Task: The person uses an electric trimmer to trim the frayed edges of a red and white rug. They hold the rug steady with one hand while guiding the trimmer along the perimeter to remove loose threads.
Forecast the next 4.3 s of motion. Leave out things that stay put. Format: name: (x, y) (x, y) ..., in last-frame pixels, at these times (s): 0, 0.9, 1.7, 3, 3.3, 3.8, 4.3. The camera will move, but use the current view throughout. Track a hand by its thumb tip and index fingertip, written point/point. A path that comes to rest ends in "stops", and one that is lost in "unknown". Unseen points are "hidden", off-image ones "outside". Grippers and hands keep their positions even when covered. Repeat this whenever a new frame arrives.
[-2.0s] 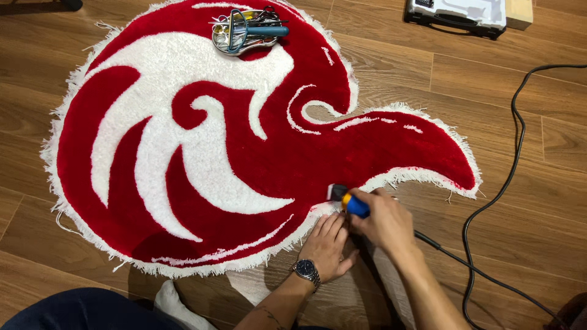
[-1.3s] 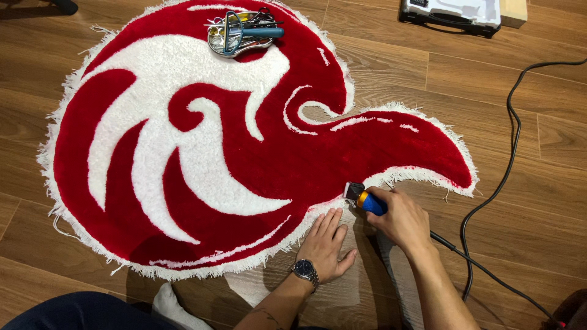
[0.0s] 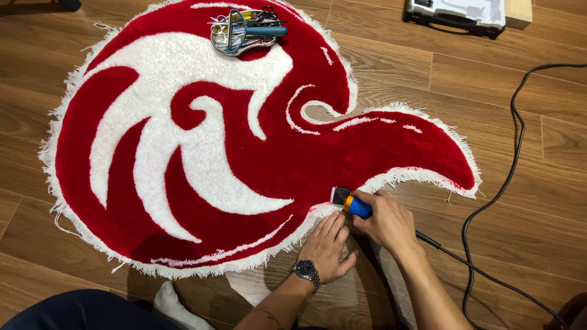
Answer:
blue corded electric trimmer: (360, 208) (361, 209) (352, 210) stops
right hand: (355, 218)/(355, 192) (357, 219)/(357, 196) (347, 219)/(348, 197) stops

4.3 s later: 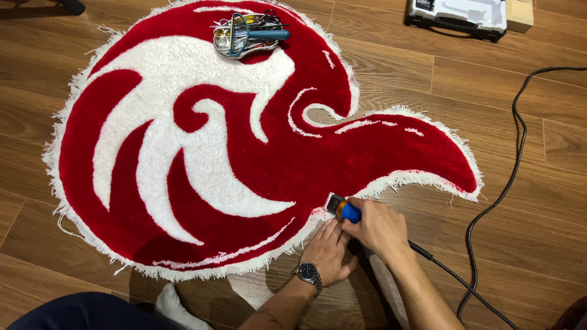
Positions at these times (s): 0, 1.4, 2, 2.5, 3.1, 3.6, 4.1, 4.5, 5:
blue corded electric trimmer: (351, 213) (354, 211) (341, 214) (387, 209) (411, 204) (400, 207) (403, 203) (410, 188) (423, 181)
left hand: (359, 258)/(350, 226) (361, 258)/(351, 228) (359, 263)/(351, 230) (360, 257)/(348, 236) (360, 256)/(354, 227) (365, 261)/(357, 220) (386, 245)/(373, 204) (404, 242)/(383, 204) (409, 242)/(395, 200)
right hand: (346, 221)/(349, 199) (349, 220)/(352, 202) (336, 222)/(338, 201) (378, 219)/(385, 197) (403, 215)/(407, 189) (391, 216)/(398, 190) (396, 212)/(402, 187) (407, 199)/(405, 176) (418, 192)/(416, 167)

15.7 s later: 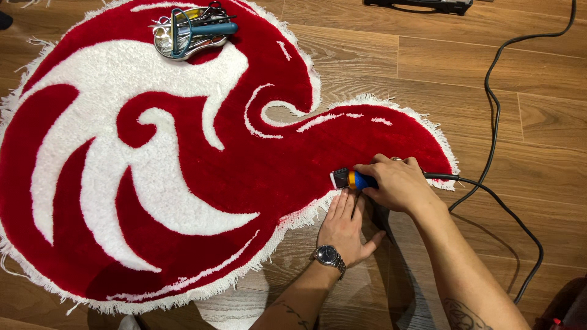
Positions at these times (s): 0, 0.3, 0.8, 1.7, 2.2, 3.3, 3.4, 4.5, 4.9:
blue corded electric trimmer: (365, 180) (362, 182) (367, 183) (359, 189) (362, 188) (361, 190) (360, 192) (358, 196) (354, 199)
right hand: (366, 191)/(355, 171) (364, 194)/(353, 175) (366, 196)/(359, 175) (358, 202)/(351, 181) (361, 201)/(353, 179) (360, 204)/(352, 179) (359, 205)/(351, 180) (356, 210)/(348, 183) (354, 213)/(345, 185)

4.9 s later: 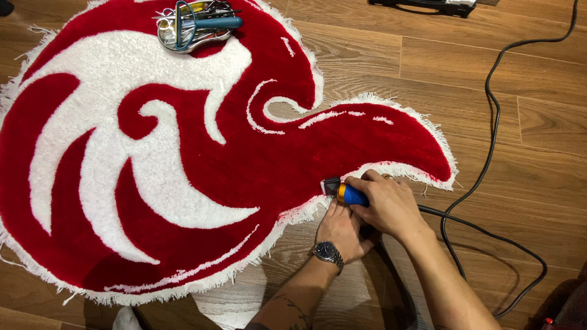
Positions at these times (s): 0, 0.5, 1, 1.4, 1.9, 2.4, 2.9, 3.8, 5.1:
left hand: (376, 242)/(364, 206) (368, 243)/(362, 212) (370, 240)/(362, 211) (376, 239)/(366, 207) (376, 239)/(364, 209) (373, 243)/(365, 208) (376, 242)/(364, 206) (381, 236)/(364, 212) (369, 247)/(361, 222)

